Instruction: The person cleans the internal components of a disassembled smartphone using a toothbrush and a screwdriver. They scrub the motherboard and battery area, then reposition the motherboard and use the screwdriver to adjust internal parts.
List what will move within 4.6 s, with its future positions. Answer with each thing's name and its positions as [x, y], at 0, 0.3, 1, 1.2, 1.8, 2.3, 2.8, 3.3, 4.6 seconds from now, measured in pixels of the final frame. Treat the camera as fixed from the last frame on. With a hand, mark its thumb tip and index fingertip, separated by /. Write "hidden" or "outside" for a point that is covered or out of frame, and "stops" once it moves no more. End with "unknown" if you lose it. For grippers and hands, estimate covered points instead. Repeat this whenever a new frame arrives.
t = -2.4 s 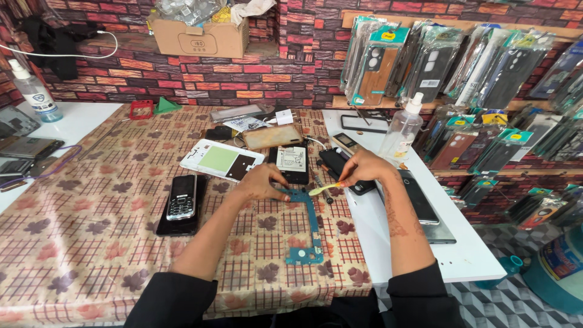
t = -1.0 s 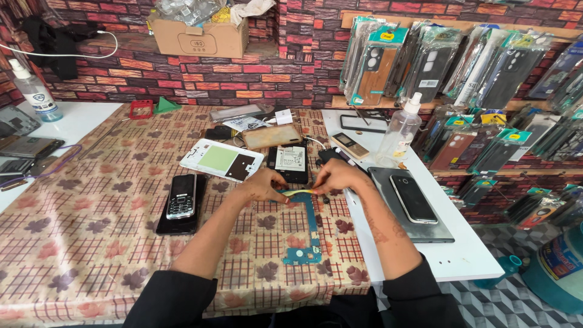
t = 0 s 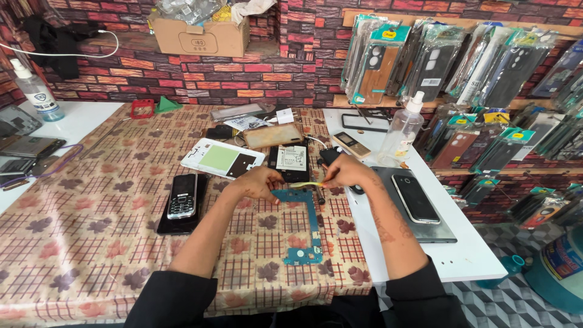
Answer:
yellow toothbrush: [312, 184] [300, 185] [309, 179] [309, 180] [308, 179] [310, 177] [306, 185] [291, 188] [290, 196]
left hand: [277, 205]/[282, 184] [277, 205]/[279, 183] [273, 202]/[273, 189] [274, 193]/[276, 187] [275, 192]/[275, 187] [275, 189]/[272, 190] [273, 200]/[275, 194] [267, 203]/[274, 189] [270, 190]/[274, 184]
right hand: [325, 188]/[325, 181] [313, 191]/[314, 183] [320, 184]/[322, 178] [319, 185]/[321, 179] [319, 186]/[321, 180] [323, 182]/[325, 175] [320, 190]/[320, 183] [304, 194]/[305, 186] [305, 201]/[304, 193]

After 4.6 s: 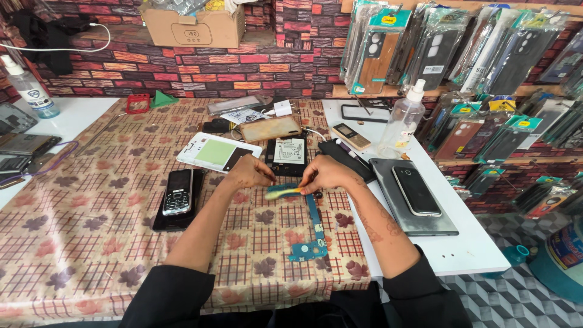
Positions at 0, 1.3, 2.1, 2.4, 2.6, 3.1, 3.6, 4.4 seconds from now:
yellow toothbrush: [289, 190] [303, 180] [318, 184] [337, 178] [320, 174] [309, 185] [309, 179] [311, 180]
left hand: [269, 185]/[272, 179] [270, 184]/[270, 179] [274, 201]/[277, 186] [273, 199]/[275, 184] [273, 197]/[278, 182] [275, 199]/[280, 182] stops
right hand: [304, 195]/[303, 187] [316, 183]/[314, 175] [332, 185]/[328, 178] [351, 180]/[347, 173] [334, 177]/[332, 171] [324, 186]/[321, 179] stops

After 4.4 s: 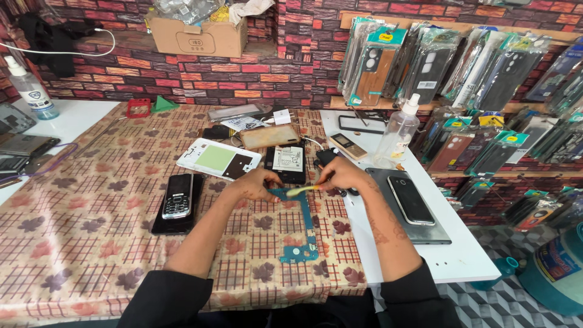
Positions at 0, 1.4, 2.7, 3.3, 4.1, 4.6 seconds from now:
yellow toothbrush: [309, 188] [319, 182] [313, 180] [313, 182] [316, 189] [310, 188]
right hand: [322, 191]/[318, 184] [332, 185]/[329, 179] [327, 183]/[326, 176] [326, 184]/[325, 177] [331, 190]/[328, 183] [324, 190]/[322, 184]

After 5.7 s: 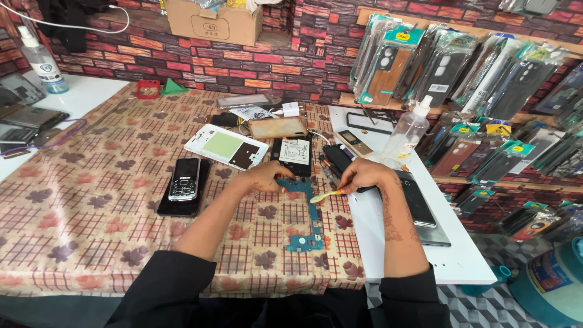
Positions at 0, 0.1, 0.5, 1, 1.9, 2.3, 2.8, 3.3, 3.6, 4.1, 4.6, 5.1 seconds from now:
yellow toothbrush: [331, 193] [330, 184] [333, 190] [333, 179] [328, 191] [326, 196] [327, 211] [337, 206] [336, 205] [331, 209] stops
right hand: [346, 194]/[341, 188] [344, 185]/[341, 180] [349, 192]/[345, 185] [348, 181]/[346, 176] [344, 192]/[340, 187] [341, 196]/[337, 190] [345, 209]/[338, 203] [353, 203]/[346, 198] [352, 202]/[345, 197] [349, 206]/[341, 201] [345, 206]/[337, 200] [342, 208]/[335, 203]

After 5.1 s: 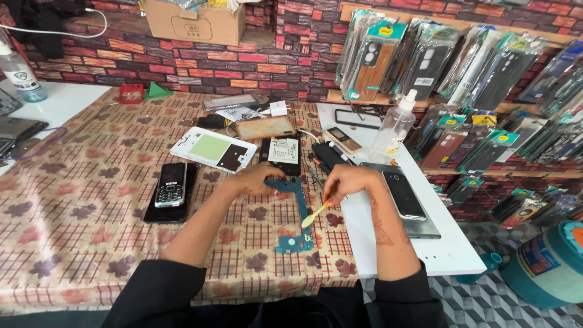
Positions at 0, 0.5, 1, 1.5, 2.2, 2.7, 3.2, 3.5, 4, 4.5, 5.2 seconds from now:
yellow toothbrush: [319, 211] [316, 218] [320, 215] [319, 220] [314, 221] [320, 228] [303, 233] [289, 232] [289, 230] [305, 223] [310, 149]
blue phone motherboard: [303, 214] [303, 212] [302, 212] [303, 212] [302, 212] [303, 212] [302, 212] [300, 212] [301, 212] [302, 211] [298, 198]
left hand: [276, 197]/[284, 178] [277, 196]/[284, 175] [276, 196]/[284, 178] [276, 197]/[282, 176] [274, 197]/[280, 176] [276, 196]/[281, 176] [276, 195]/[281, 175] [272, 191]/[281, 175] [275, 194]/[283, 175] [277, 196]/[283, 175] [273, 178]/[280, 157]
right hand: [332, 206]/[325, 201] [332, 210]/[324, 205] [336, 207]/[329, 204] [334, 211]/[326, 208] [328, 214]/[321, 209] [335, 216]/[325, 212] [315, 223]/[307, 218] [300, 224]/[294, 219] [300, 222]/[292, 218] [315, 215]/[307, 211] [311, 158]/[319, 163]

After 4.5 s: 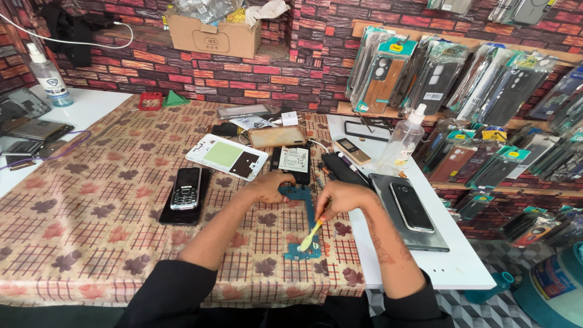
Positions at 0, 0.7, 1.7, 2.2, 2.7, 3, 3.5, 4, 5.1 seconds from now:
yellow toothbrush: [313, 231] [320, 158] [286, 183] [298, 175] [297, 172] [295, 182] [318, 159] [312, 179] [293, 193]
blue phone motherboard: [311, 220] [307, 206] [239, 194] [237, 204] [241, 209] [239, 209] [229, 210] [230, 223] [230, 223]
black phone chassis with white battery: [292, 164] [292, 164] [290, 178] [296, 202] [296, 202] [296, 202] [291, 219] [291, 219] [298, 217]
left hand: [287, 204]/[293, 183] [284, 185]/[291, 166] [229, 142]/[230, 139] [251, 161]/[254, 160] [266, 178]/[259, 172] [267, 181]/[264, 174] [257, 192]/[257, 180] [267, 219]/[281, 177] [275, 220]/[277, 179]
right hand: [323, 223]/[316, 219] [321, 167]/[329, 173] [296, 189]/[291, 186] [309, 179]/[306, 178] [310, 179]/[305, 159] [305, 185]/[302, 170] [316, 172]/[325, 173] [313, 190]/[316, 179] [305, 194]/[299, 188]

